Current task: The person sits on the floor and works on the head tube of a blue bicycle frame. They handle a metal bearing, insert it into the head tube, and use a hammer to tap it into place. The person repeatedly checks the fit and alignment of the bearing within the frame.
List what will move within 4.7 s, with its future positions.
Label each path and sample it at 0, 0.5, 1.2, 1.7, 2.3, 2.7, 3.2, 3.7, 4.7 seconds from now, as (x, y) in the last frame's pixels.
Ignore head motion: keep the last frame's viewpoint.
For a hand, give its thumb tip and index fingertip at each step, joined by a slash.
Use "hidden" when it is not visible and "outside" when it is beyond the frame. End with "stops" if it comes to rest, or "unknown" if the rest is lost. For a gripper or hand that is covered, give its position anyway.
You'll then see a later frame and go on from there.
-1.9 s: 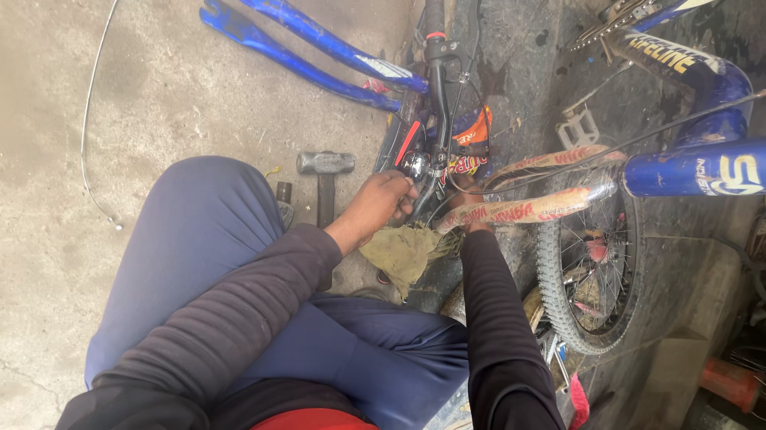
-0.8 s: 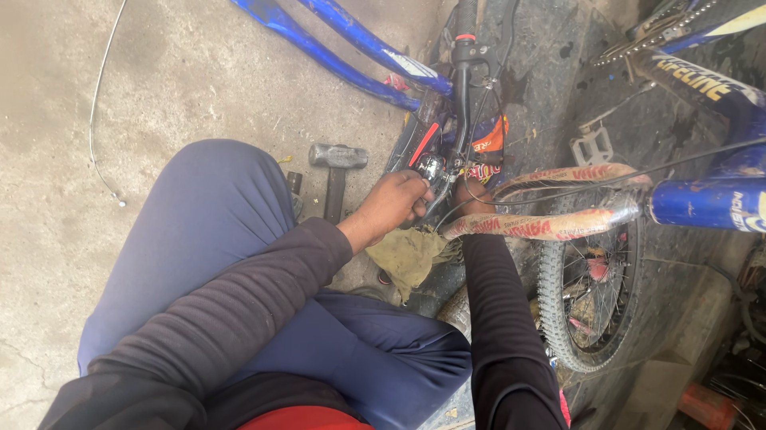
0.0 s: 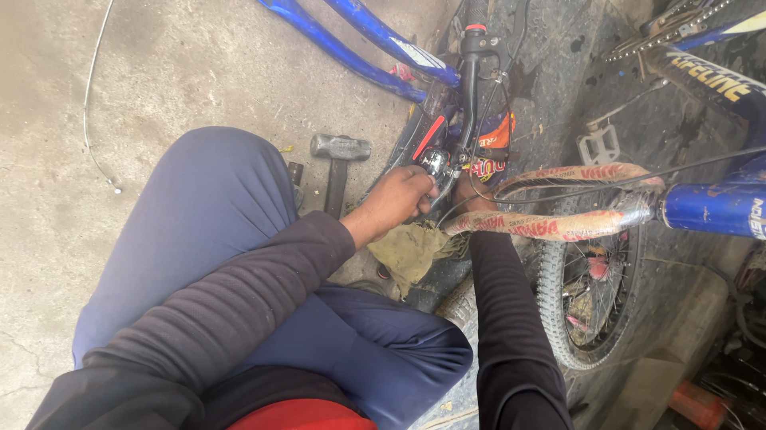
round metal bearing cup: hidden hidden hidden hidden (428, 208) (438, 225) (432, 216) (434, 204) (429, 204)
left hand: (427, 180)/(433, 195) (425, 178)/(430, 191) (423, 180)/(430, 194) (423, 178)/(429, 190) (439, 173)/(454, 192) (444, 204)/(466, 210) (443, 203)/(454, 195) (441, 199)/(449, 189) (437, 198)/(445, 189)
right hand: (460, 190)/(459, 179) (458, 198)/(454, 186) (458, 208)/(456, 195) (454, 195)/(449, 184) (494, 276)/(498, 269) (452, 278)/(479, 269) (700, 327)/(735, 318) outside outside

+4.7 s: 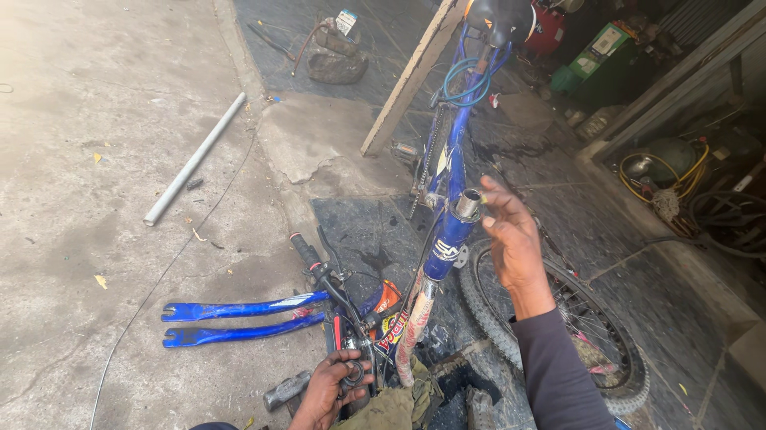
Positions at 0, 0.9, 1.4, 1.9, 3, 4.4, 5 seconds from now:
round metal bearing cup: (352, 374) (351, 373) (352, 375) (348, 374) (376, 371) (375, 366) (377, 363)
left hand: (350, 366)/(357, 354) (351, 366)/(357, 356) (351, 367)/(357, 356) (348, 365)/(353, 351) (366, 369)/(373, 355) (361, 363)/(367, 359) (365, 365)/(368, 359)
right hand: (489, 223)/(484, 200) (489, 225)/(492, 194) (483, 224)/(481, 205) (448, 244)/(461, 212) (378, 399)/(391, 366) (388, 398)/(387, 377) (382, 398)/(390, 361)

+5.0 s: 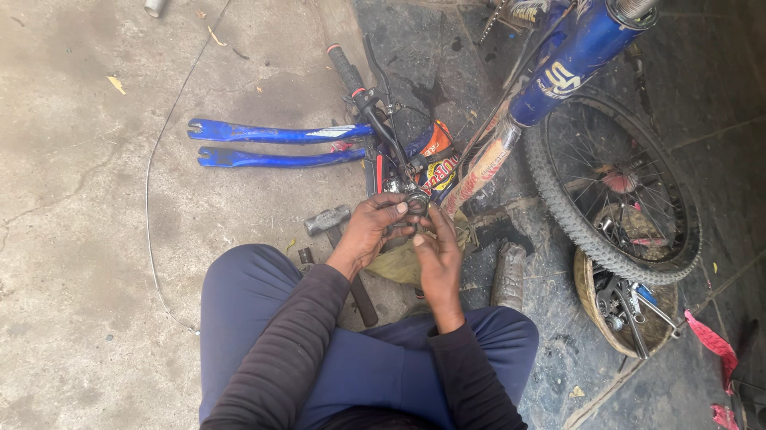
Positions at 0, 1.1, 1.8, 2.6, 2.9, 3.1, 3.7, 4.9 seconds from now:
left hand: (402, 206)/(406, 199) (407, 212)/(412, 207) (403, 207)/(405, 202) (408, 212)/(415, 211) (407, 210)/(414, 210) (405, 207)/(411, 209) (407, 208)/(417, 213) (407, 211)/(412, 219)
right hand: (418, 240)/(431, 206) (421, 242)/(437, 232) (411, 239)/(432, 210) (427, 236)/(435, 209) (432, 237)/(431, 207) (429, 243)/(426, 217) (427, 234)/(435, 208) (430, 244)/(426, 210)

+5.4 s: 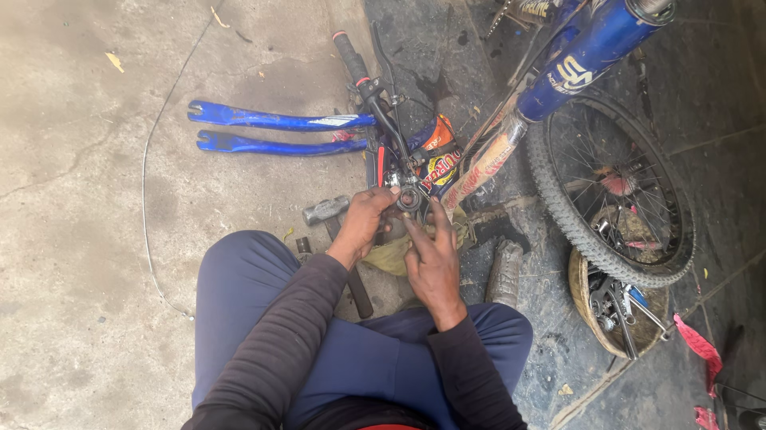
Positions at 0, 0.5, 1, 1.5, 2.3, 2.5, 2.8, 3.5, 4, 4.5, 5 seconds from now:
round metal bearing cup: (408, 198) (403, 202) (414, 209) (407, 202) (419, 206) (438, 205) (562, 195) outside outside outside outside
left hand: (396, 191)/(399, 199) (394, 192)/(399, 202) (405, 196)/(411, 205) (397, 190)/(402, 201) (403, 197)/(413, 204) (402, 192)/(420, 217) (398, 181)/(409, 202) (393, 174)/(400, 190) stops
right hand: (415, 251)/(406, 219) (428, 244)/(416, 218) (438, 237)/(443, 208) (423, 249)/(422, 218) (417, 220)/(427, 189) (437, 214)/(444, 186) (552, 208)/(583, 168) outside outside outside outside

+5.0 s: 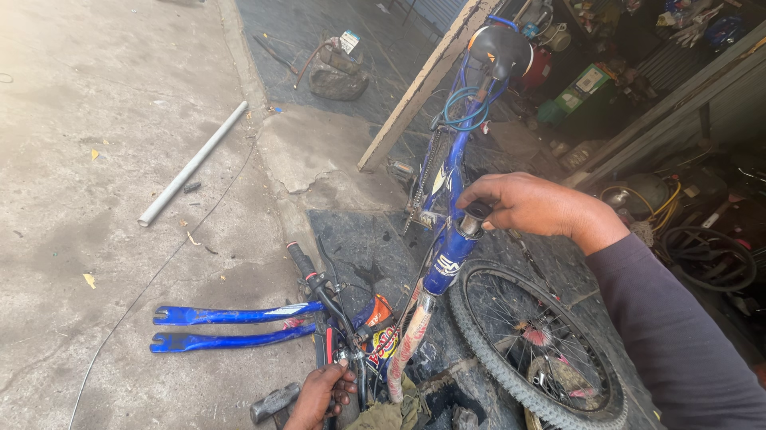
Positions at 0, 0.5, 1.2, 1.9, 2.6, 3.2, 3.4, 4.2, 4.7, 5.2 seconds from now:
right hand: (488, 227)/(457, 204) (472, 230)/(455, 202) (478, 225)/(458, 201) (468, 219)/(464, 209) (465, 213)/(460, 197) (476, 221)/(466, 195) (467, 218)/(480, 201) (474, 220)/(476, 199) (479, 228)/(465, 197) (482, 230)/(461, 201)

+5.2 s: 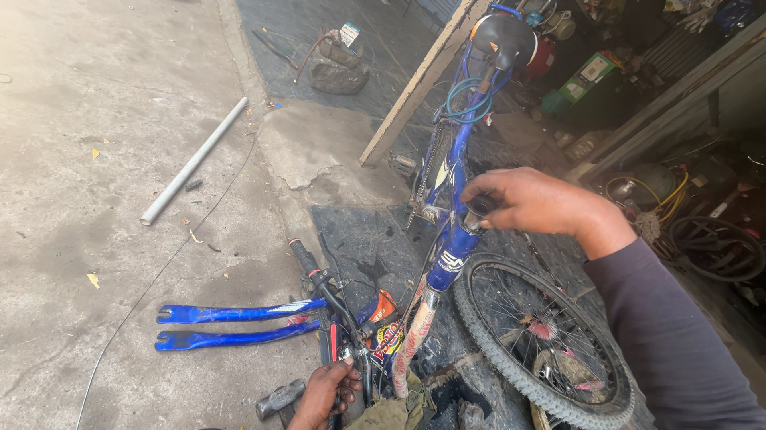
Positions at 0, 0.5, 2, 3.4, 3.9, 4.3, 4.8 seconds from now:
right hand: (482, 226)/(461, 197) (484, 220)/(461, 184) (467, 205)/(469, 188) (461, 198)/(489, 192) (469, 205)/(479, 190) (465, 202)/(486, 197) (474, 208)/(483, 193)

